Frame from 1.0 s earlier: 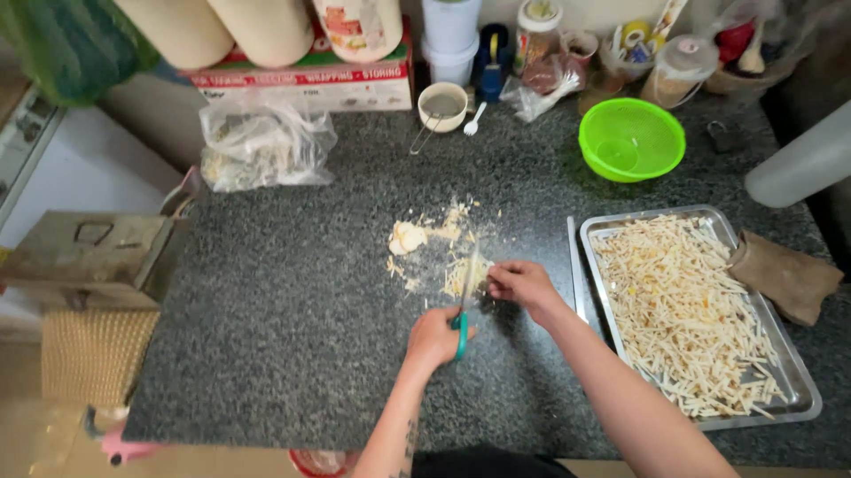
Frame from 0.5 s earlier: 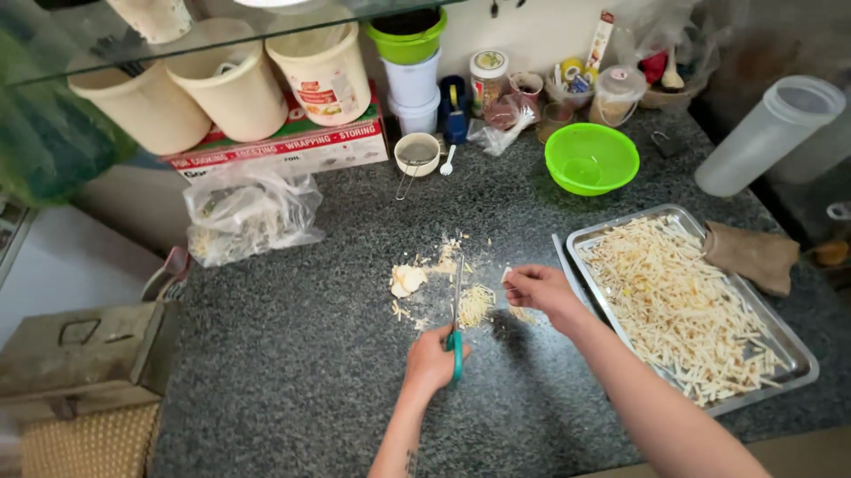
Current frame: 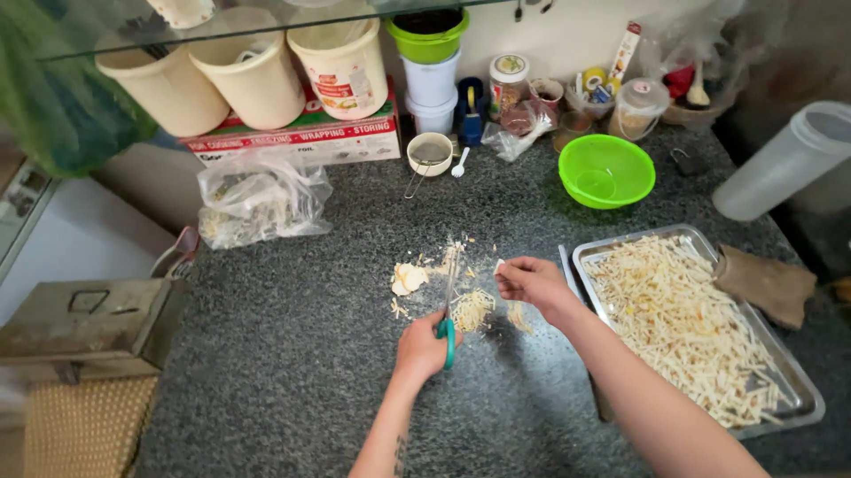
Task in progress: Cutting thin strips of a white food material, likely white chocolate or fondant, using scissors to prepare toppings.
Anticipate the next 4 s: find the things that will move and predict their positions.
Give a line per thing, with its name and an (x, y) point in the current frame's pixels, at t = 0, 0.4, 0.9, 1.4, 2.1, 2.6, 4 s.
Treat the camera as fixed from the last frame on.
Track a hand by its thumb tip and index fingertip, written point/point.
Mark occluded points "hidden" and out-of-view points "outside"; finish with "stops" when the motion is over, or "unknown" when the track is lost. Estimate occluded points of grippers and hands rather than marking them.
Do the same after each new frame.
teal-handled scissors: (448, 313) (480, 299) (467, 289) (491, 299) (488, 321) (481, 331) (481, 331)
small white food slice: (499, 267) (518, 247) (524, 232) (515, 256) (497, 283) (492, 296) (491, 293)
left hand: (463, 335)/(454, 316) (498, 326)/(478, 306) (483, 313)/(470, 292) (510, 322)/(489, 304) (499, 350)/(492, 331) (495, 358)/(484, 348) (496, 357)/(486, 344)
right hand: (498, 267)/(499, 269) (519, 248)/(518, 250) (525, 233)/(524, 237) (517, 258)/(515, 261) (500, 284)/(498, 287) (495, 296)/(495, 298) (496, 291)/(496, 293)

